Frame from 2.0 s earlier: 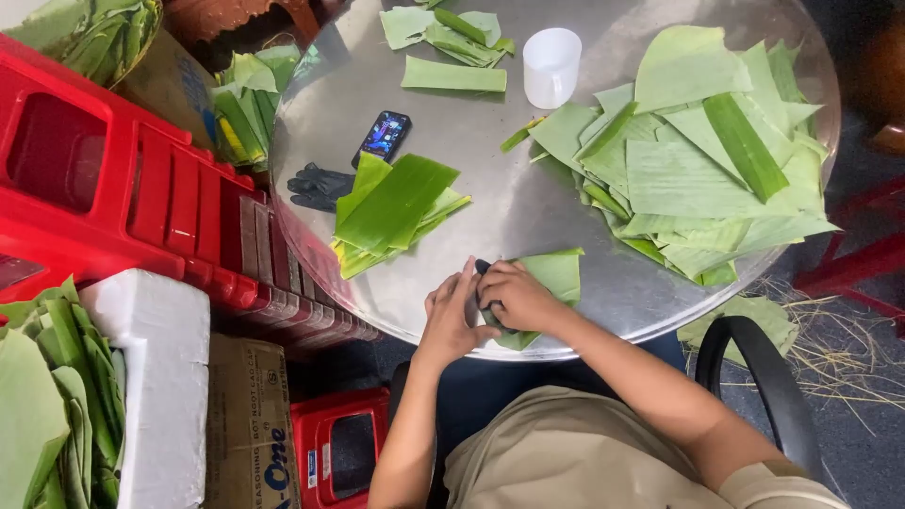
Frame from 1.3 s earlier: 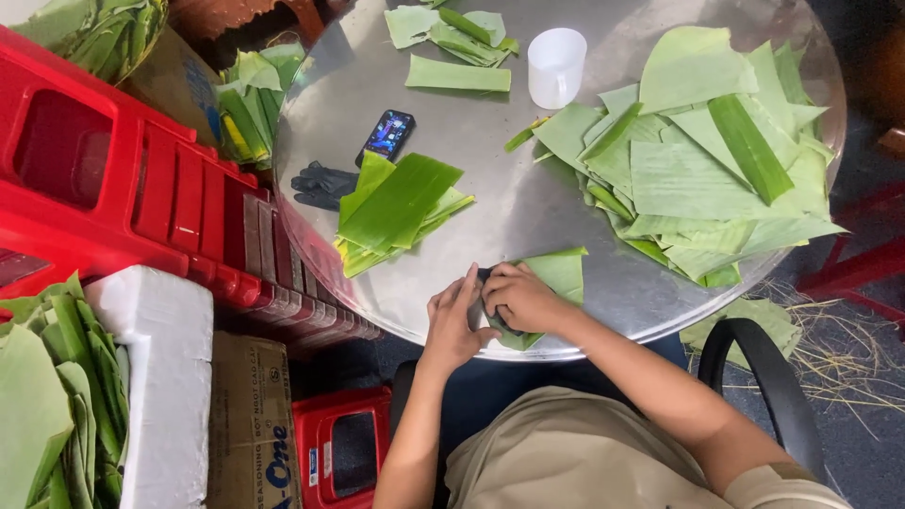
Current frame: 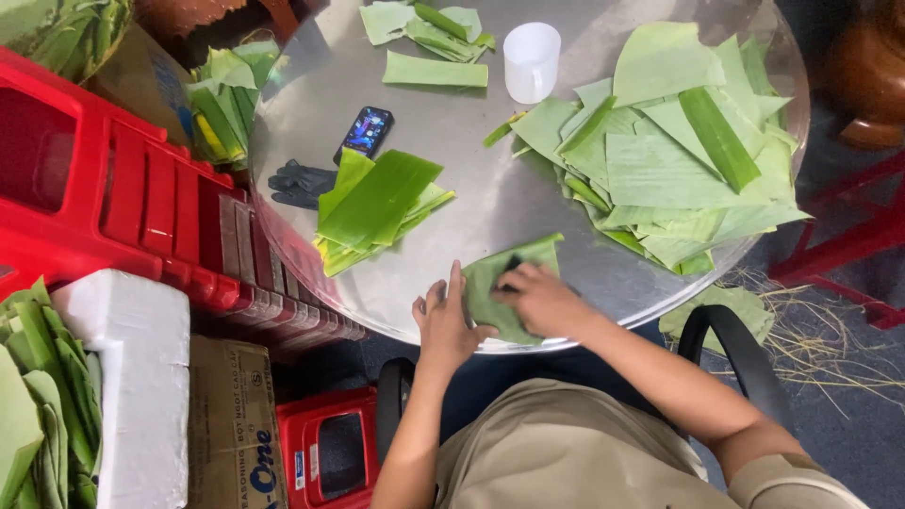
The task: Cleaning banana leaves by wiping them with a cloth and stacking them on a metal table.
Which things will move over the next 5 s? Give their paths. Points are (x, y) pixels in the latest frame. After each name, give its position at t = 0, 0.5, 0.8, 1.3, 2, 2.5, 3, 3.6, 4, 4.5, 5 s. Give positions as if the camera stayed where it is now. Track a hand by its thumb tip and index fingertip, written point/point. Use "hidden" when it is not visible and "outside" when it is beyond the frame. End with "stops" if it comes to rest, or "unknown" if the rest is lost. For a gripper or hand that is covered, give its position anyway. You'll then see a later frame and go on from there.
dark wiping cloth: (515, 280) (512, 251) (555, 229) (617, 239) (620, 271) (440, 296) (454, 240) (475, 290) (551, 314) (609, 327) (608, 325)
tapered banana leaf piece: (509, 290) (500, 286) (507, 279) (507, 279) (471, 283) (468, 272) (457, 285) (460, 277) (470, 274) (394, 214) (366, 213)
left hand: (497, 335)/(454, 263) (496, 337)/(449, 267) (493, 336)/(502, 310) (544, 327)/(547, 300) (443, 283)/(441, 270) (417, 294)/(420, 288) (410, 301)/(412, 292) (422, 299)/(411, 284) (453, 276)/(427, 270) (374, 216)/(359, 186) (477, 175)/(483, 159)
right hand: (517, 310)/(499, 301) (509, 272)/(491, 258) (547, 240)/(536, 225) (607, 220)/(607, 198) (613, 258)/(606, 237) (439, 304)/(425, 300) (446, 261)/(433, 255) (472, 310)/(459, 304) (541, 318)/(525, 320) (592, 321)/(572, 321) (589, 318)/(571, 315)

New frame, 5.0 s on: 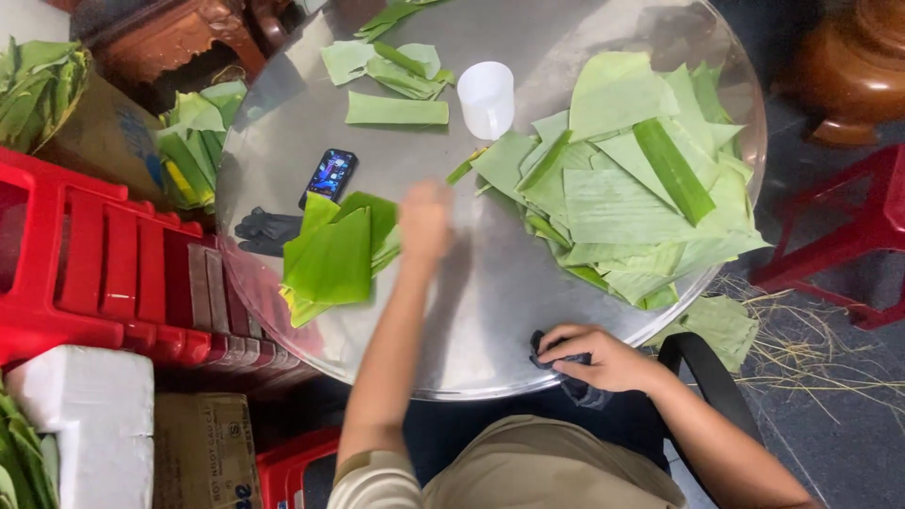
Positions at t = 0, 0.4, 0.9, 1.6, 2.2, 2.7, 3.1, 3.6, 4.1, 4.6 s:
dark wiping cloth: (571, 370) (563, 375) (559, 380) (526, 387) (425, 342) (452, 308) (430, 335) (431, 336) (434, 336) (443, 351)
rectangular banana leaf piece: (505, 164) (505, 164) (494, 198) (421, 318) (472, 311) (459, 329) (476, 305) (477, 303) (475, 304) (470, 305)
left hand: (441, 214)/(445, 198) (478, 211)/(479, 216) (495, 238)/(488, 244) (440, 367)/(411, 352) (410, 332)/(386, 305) (416, 364)/(412, 345) (426, 359)/(402, 346) (426, 359)/(406, 348) (421, 363)/(405, 348) (406, 363)/(401, 347)
right hand: (552, 363)/(534, 361) (546, 368)/(530, 365) (542, 372)/(524, 369) (514, 377)/(500, 372) (416, 328)/(406, 319) (442, 284)/(430, 277) (422, 344)/(407, 342) (421, 349)/(420, 354) (427, 345)/(423, 351) (446, 365)/(429, 370)

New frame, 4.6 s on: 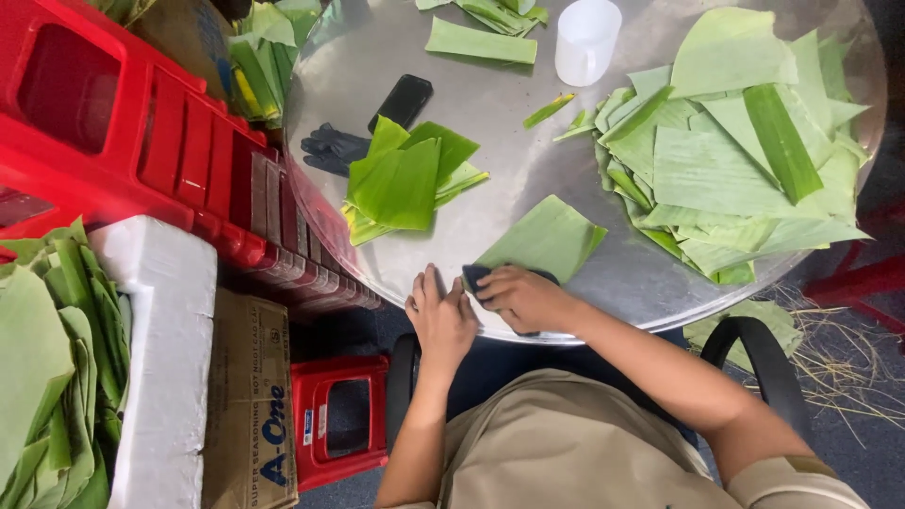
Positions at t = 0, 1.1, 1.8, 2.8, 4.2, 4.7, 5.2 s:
dark wiping cloth: (499, 293) (485, 278) (544, 235) (586, 231) (479, 272) (518, 220) (572, 246)
rectangular banana leaf piece: (537, 250) (539, 248) (527, 265) (534, 258) (523, 251) (518, 266) (517, 259)
left hand: (462, 296)/(458, 281) (514, 329)/(454, 278) (516, 326)/(456, 279) (515, 327)/(457, 278) (458, 281)/(460, 278) (463, 278)/(461, 273) (471, 285)/(467, 280)
right hand: (501, 306)/(482, 309) (486, 285)/(463, 282) (544, 253)/(523, 231) (582, 244)/(565, 221) (486, 288)/(465, 278) (517, 247)/(508, 236) (570, 261)/(558, 246)

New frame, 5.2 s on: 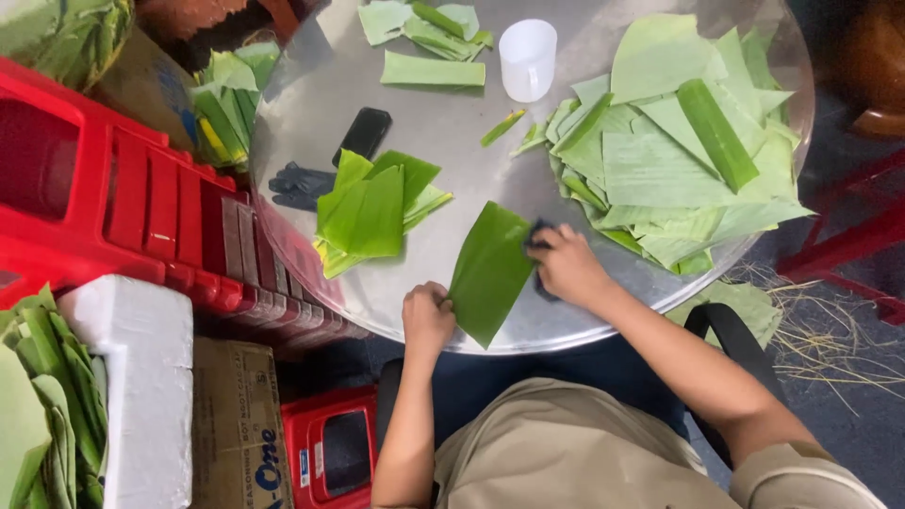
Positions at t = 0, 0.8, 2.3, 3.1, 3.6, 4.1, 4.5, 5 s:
dark wiping cloth: (542, 254) (605, 337) (601, 357) (581, 282) (560, 278) (584, 253) (513, 291) (460, 292)
rectangular banana leaf piece: (491, 273) (366, 203) stops
ribbed banana leaf piece: (658, 171) (658, 171) (474, 239) (468, 236) (464, 242) (467, 240) (478, 281) (504, 273)
left hand: (448, 303)/(445, 299) (462, 199)/(467, 192) (433, 264)/(427, 244) (486, 303)/(470, 293) (579, 335)/(557, 287) (512, 309)/(485, 282) (481, 338)/(475, 328) (454, 323)/(428, 301)
right hand: (542, 268)/(528, 256) (597, 321)/(573, 325) (595, 343)/(571, 351) (588, 270)/(574, 261) (561, 261)/(555, 244) (580, 235)/(580, 219) (501, 277)/(487, 269) (450, 297)/(430, 290)

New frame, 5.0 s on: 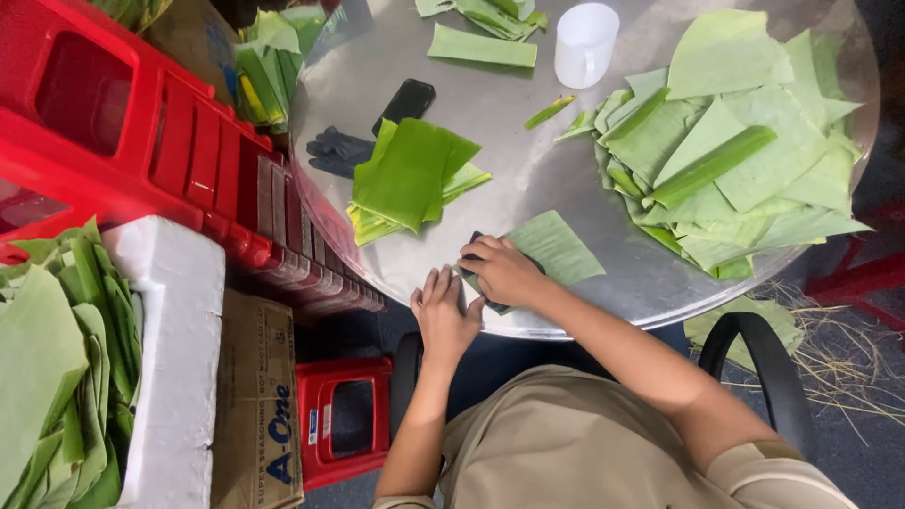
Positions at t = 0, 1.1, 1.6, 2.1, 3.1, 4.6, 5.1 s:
dark wiping cloth: (491, 271) (499, 285) (503, 284) (496, 259) (562, 234) (658, 266) (555, 277)
ribbed banana leaf piece: (540, 256) (538, 255) (532, 256) (539, 254) (525, 264) (537, 253) (510, 272)
left hand: (482, 301)/(458, 277) (478, 290)/(467, 282) (475, 299)/(460, 280) (475, 299)/(460, 283) (485, 299)/(465, 287) (487, 288)/(503, 282) (458, 277)/(458, 274)
right hand: (481, 275)/(461, 266) (492, 287)/(482, 292) (512, 300)/(496, 299) (484, 282)/(473, 273) (550, 239)/(537, 226) (660, 244)/(648, 228) (542, 257)/(536, 243)

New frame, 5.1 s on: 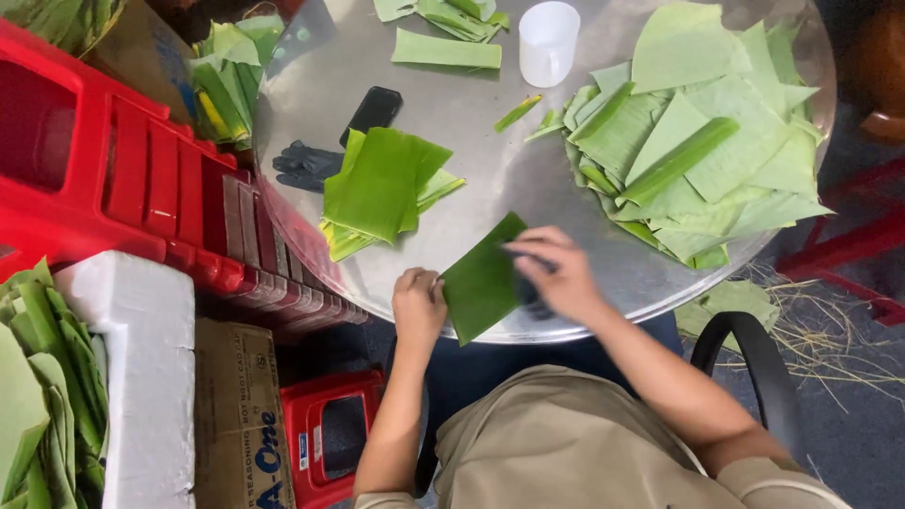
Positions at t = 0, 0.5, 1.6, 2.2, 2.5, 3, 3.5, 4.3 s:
dark wiping cloth: (532, 280) (514, 241) (595, 311) (602, 299) (601, 298) (599, 307) (598, 302) (491, 299)
ribbed banana leaf piece: (488, 277) (488, 285) (500, 277) (378, 192) stops
curled banana leaf piece: (677, 151) (677, 151) (677, 151) (677, 151) (677, 151) (687, 144) (576, 186) (501, 271)
left hand: (436, 285)/(437, 282) (445, 305)/(444, 299) (459, 280)/(457, 272) (433, 185)/(413, 173) (633, 231)/(649, 206) (647, 201)/(655, 171) (534, 247)/(546, 211) (473, 323)/(480, 317)
right hand: (517, 261)/(511, 247) (503, 257)/(488, 236) (586, 304)/(572, 301) (591, 296)/(579, 290) (587, 299)/(577, 292) (585, 301)/(575, 296) (584, 301)/(575, 297) (471, 280)/(469, 279)

